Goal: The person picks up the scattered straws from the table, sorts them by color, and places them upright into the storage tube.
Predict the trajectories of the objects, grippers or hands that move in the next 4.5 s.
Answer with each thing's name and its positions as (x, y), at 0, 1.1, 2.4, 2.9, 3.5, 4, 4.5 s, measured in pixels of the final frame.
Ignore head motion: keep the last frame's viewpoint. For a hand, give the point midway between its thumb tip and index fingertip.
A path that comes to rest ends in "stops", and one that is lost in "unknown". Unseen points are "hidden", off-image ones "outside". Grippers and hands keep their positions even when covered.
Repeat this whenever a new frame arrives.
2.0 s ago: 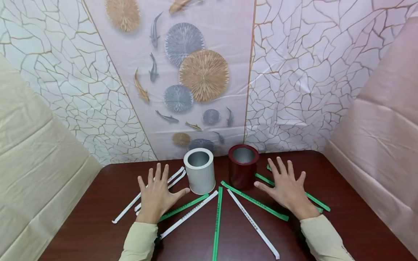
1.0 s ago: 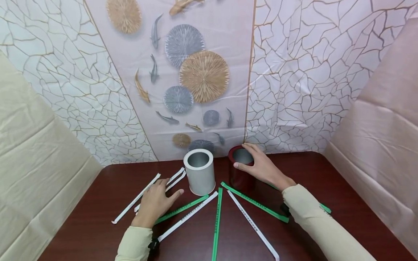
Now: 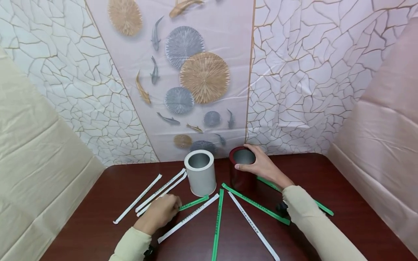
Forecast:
green wrapped straw: (184, 207) (227, 120) (245, 153) stops
green wrapped straw: (217, 225) (217, 225) (217, 225) (218, 226) (216, 216) (233, 126) (250, 147)
left hand: (183, 207) (231, 123) (211, 183) (222, 227) (218, 213) (238, 133) (250, 153)

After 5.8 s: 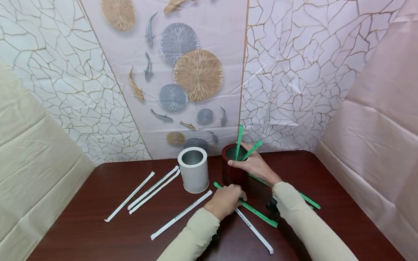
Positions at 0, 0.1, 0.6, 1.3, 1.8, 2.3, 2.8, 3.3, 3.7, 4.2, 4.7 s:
green wrapped straw: (245, 205) (245, 206) (237, 205) (221, 154) (221, 124) (222, 136) (221, 148) stops
white wrapped straw: (249, 224) (249, 224) (249, 224) (249, 224) (249, 224) (249, 224) (249, 224) (249, 224) (249, 224) (249, 224) (240, 214)
left hand: (246, 201) (246, 202) (240, 198) (228, 152) (226, 122) (227, 135) (213, 126) (205, 151) stops
right hand: (237, 151) (237, 151) (237, 150) (236, 150) (236, 151) (234, 151) (236, 151) (237, 150) (240, 150) (245, 193) (243, 215)

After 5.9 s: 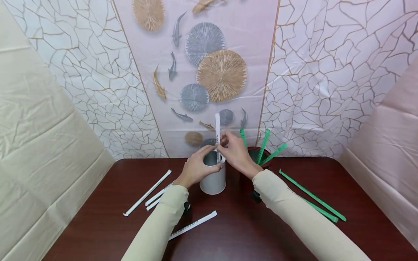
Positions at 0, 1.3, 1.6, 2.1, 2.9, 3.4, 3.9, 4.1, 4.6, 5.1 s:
white wrapped straw: (184, 230) (185, 231) (199, 222) (224, 220) (229, 222) (247, 188) (228, 121) (215, 133) (207, 163) (207, 163)
right hand: (222, 141) (217, 216) (231, 214) (257, 214) (238, 223) (251, 190) (230, 128) (218, 136) (226, 147) (284, 144)

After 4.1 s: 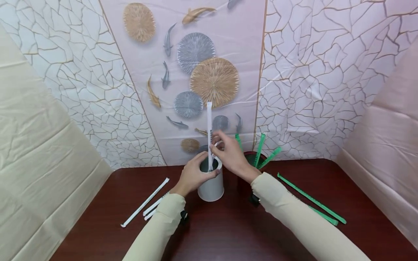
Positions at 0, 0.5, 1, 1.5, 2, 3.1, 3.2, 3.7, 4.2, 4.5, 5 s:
green wrapped straw: (311, 199) (311, 199) (311, 199) (311, 199) (311, 199) (311, 199) (311, 199) (312, 198) (301, 143) (273, 123) (246, 153)
white wrapped straw: (210, 139) (202, 170) stops
left hand: (220, 160) (220, 161) (221, 161) (216, 155) (241, 137) (262, 161) stops
right hand: (213, 142) (222, 153) (279, 148) (257, 159) (258, 159) (296, 176) (302, 184) (310, 195) (298, 143) (273, 127) (250, 156)

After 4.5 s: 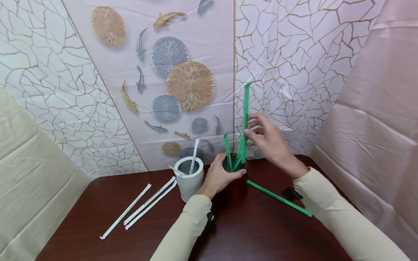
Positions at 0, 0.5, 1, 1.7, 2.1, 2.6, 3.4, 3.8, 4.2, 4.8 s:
green wrapped straw: (246, 123) (224, 153) (224, 159) stops
green wrapped straw: (279, 198) (279, 198) (279, 198) (279, 198) (278, 198) (276, 185) (264, 131) (243, 163) (238, 165) (238, 165)
right hand: (248, 127) (229, 156) (250, 144) (281, 188) (276, 197) (277, 182) (262, 134) (249, 158) (252, 158) (240, 163)

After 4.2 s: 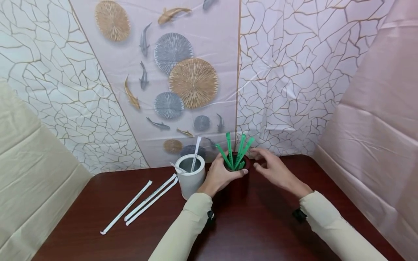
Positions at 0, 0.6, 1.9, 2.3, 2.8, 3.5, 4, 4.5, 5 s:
white wrapped straw: (150, 197) (150, 197) (150, 197) (150, 197) (150, 197) (151, 198) (149, 181) (142, 126) (192, 150)
left hand: (245, 161) (244, 157) (191, 164) (186, 161) (166, 162) (157, 195) (155, 177) (154, 132) (197, 150)
right hand: (254, 157) (241, 162) (226, 156) (195, 162) stops

